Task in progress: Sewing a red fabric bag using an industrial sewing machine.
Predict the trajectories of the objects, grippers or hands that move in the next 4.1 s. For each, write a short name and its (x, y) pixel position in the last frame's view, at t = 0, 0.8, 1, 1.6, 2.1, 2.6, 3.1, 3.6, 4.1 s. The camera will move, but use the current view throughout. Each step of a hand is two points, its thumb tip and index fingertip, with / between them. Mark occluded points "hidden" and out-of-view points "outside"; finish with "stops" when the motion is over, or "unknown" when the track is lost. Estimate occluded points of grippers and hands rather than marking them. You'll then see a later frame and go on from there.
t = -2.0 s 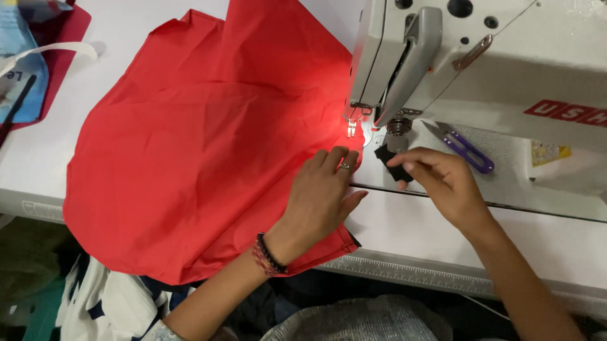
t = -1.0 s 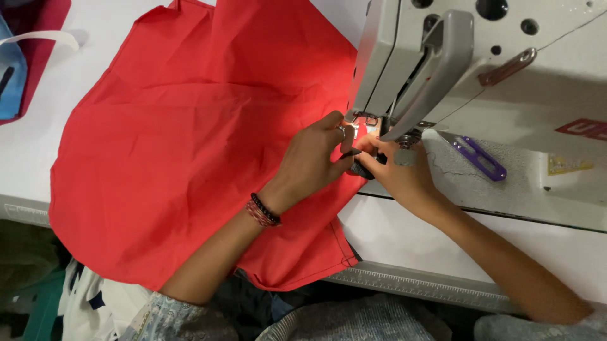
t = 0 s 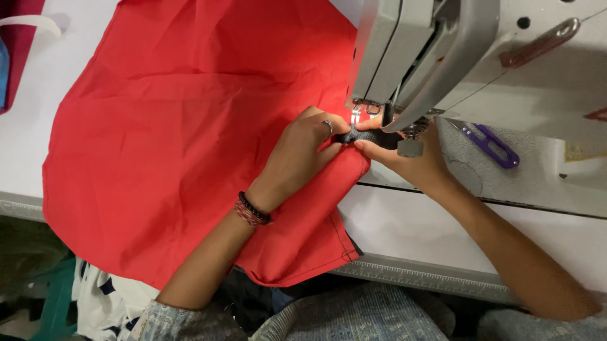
red fabric bag: (204, 135) (204, 136) (204, 135) (207, 137) (213, 139) (211, 138) (216, 135) stops
black webbing strap: (374, 138) (376, 144) (377, 142) (366, 138) (364, 136) (398, 141) (422, 156) (422, 161) (421, 162)
purple thread snips: (487, 144) (487, 144) (487, 144) (487, 144) (487, 144) (483, 152) (408, 195) (403, 195) (412, 207)
left hand: (344, 145)/(344, 130) (347, 149)/(340, 137) (345, 149)/(343, 139) (347, 148)/(343, 141) (353, 147)/(350, 134) (369, 157)/(373, 145) (374, 176)/(369, 128) (385, 182)/(369, 137) (391, 188)/(373, 140)
right hand: (359, 147)/(364, 129) (360, 151)/(370, 136) (362, 150)/(364, 131) (367, 147)/(363, 132) (392, 143)/(400, 129) (478, 173)/(502, 154) (420, 219)/(410, 191) (412, 216)/(401, 197) (421, 220)/(399, 206)

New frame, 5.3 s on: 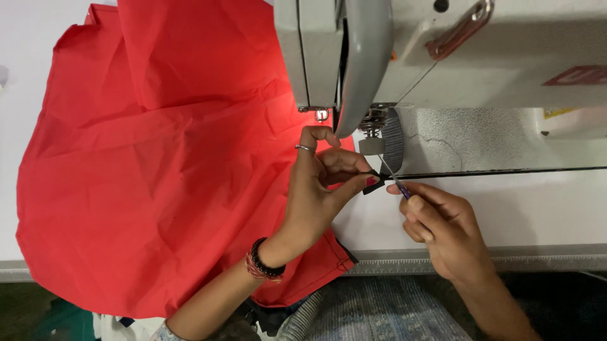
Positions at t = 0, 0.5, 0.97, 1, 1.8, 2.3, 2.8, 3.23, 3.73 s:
red fabric bag: (169, 154) (169, 154) (156, 158) (154, 159) (160, 158) (161, 157) (160, 159) (161, 148) (155, 157)
black webbing strap: (393, 149) (344, 159) (335, 131) (335, 131) (341, 132) (342, 135) (342, 141) (324, 129) (338, 127)
purple thread snips: (402, 188) (469, 106) (494, 106) stops
left hand: (368, 176)/(339, 146) (310, 150)/(299, 136) (313, 141)/(303, 126) (314, 142)/(304, 126) (320, 141)/(322, 126) (318, 146)/(318, 136) (320, 152)/(320, 143) (317, 139)/(310, 126) (317, 138)/(309, 125)
right hand: (414, 203)/(392, 192) (450, 120)/(472, 123) (330, 142)/(325, 119) (330, 142)/(326, 119) (335, 149)/(338, 123) (336, 151)/(332, 130) (336, 151)/(331, 136) (335, 138)/(327, 127) (337, 134)/(334, 119)

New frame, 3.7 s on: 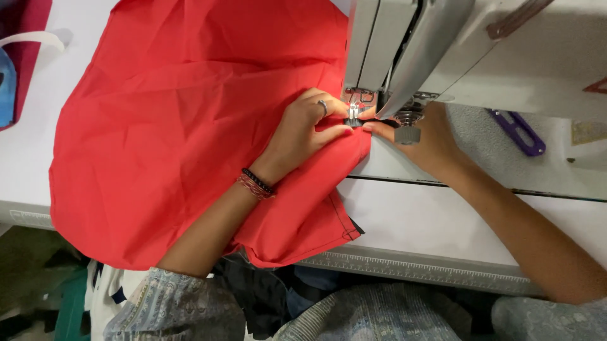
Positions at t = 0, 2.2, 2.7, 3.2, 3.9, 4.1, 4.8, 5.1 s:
red fabric bag: (204, 118) (226, 129) (224, 133) (224, 131) (224, 135) (224, 133) (208, 122) (207, 138)
black webbing strap: (370, 122) (400, 123) (399, 124) (397, 122) (397, 119) (400, 117) (400, 111) (396, 127)
left hand: (348, 131)/(342, 117) (372, 166)/(364, 126) (371, 162)/(363, 123) (373, 163)/(361, 122) (374, 160)/(362, 120) (373, 162)/(362, 122) (372, 160)/(362, 123) (370, 158)/(357, 116)

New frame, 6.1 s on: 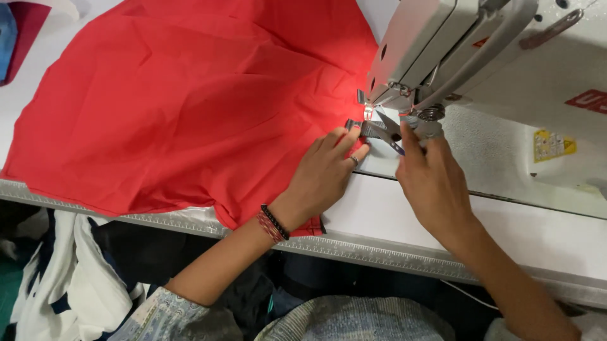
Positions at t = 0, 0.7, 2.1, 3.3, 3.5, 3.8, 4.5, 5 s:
red fabric bag: (199, 104) (197, 112) (202, 115) (207, 105) (211, 91) (217, 81) stops
black webbing strap: (377, 131) (365, 132) (367, 132) (377, 125) (388, 119) (388, 130) (385, 122) (396, 131)
purple thread snips: (395, 138) (366, 127) (372, 136) (412, 145) (402, 136) (414, 144) (390, 145) (390, 145)
left hand: (347, 168)/(364, 145) (348, 176)/(349, 164) (348, 172)/(356, 150) (344, 166)/(359, 137) (352, 151)/(361, 123) (346, 153)/(357, 129) (344, 162)/(360, 131) (343, 165)/(361, 132)
right hand: (400, 165)/(406, 129) (385, 142)/(381, 119) (400, 146)/(387, 128) (412, 159)/(413, 126) (408, 149)/(412, 131) (422, 164)/(424, 147) (387, 168)/(389, 126) (381, 179)/(380, 133)

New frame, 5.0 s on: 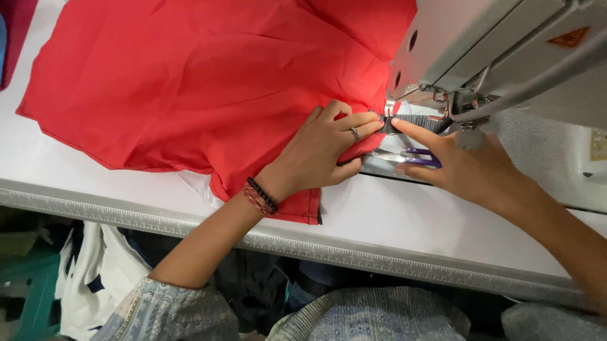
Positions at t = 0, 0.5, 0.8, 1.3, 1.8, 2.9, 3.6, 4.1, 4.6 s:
red fabric bag: (218, 74) (215, 49) (212, 14) (167, 44) (157, 38) (144, 40) (169, 55) (164, 72) (156, 71)
black webbing strap: (417, 122) (399, 105) (385, 28) (277, 11) (267, 7) (260, 9) (259, 9) (258, 21) (258, 19)
purple thread snips: (408, 158) (408, 158) (379, 163) (340, 169) (295, 129) (270, 101) (527, 119) (545, 112) (545, 112)
left hand: (357, 161)/(378, 124) (355, 116)/(373, 92) (351, 52)/(357, 46) (265, 80)/(259, 78) (250, 79)/(248, 68) (248, 88)/(246, 73) (224, 93)/(230, 106) (224, 106)/(230, 110) (223, 106)/(230, 113)
right hand: (399, 175)/(399, 123) (403, 148)/(412, 101) (419, 110)/(449, 110) (341, 157)/(350, 129) (298, 121)/(317, 106) (280, 96)/(284, 86) (489, 118)/(507, 90) (406, 96)/(413, 99) (417, 95)/(418, 93)

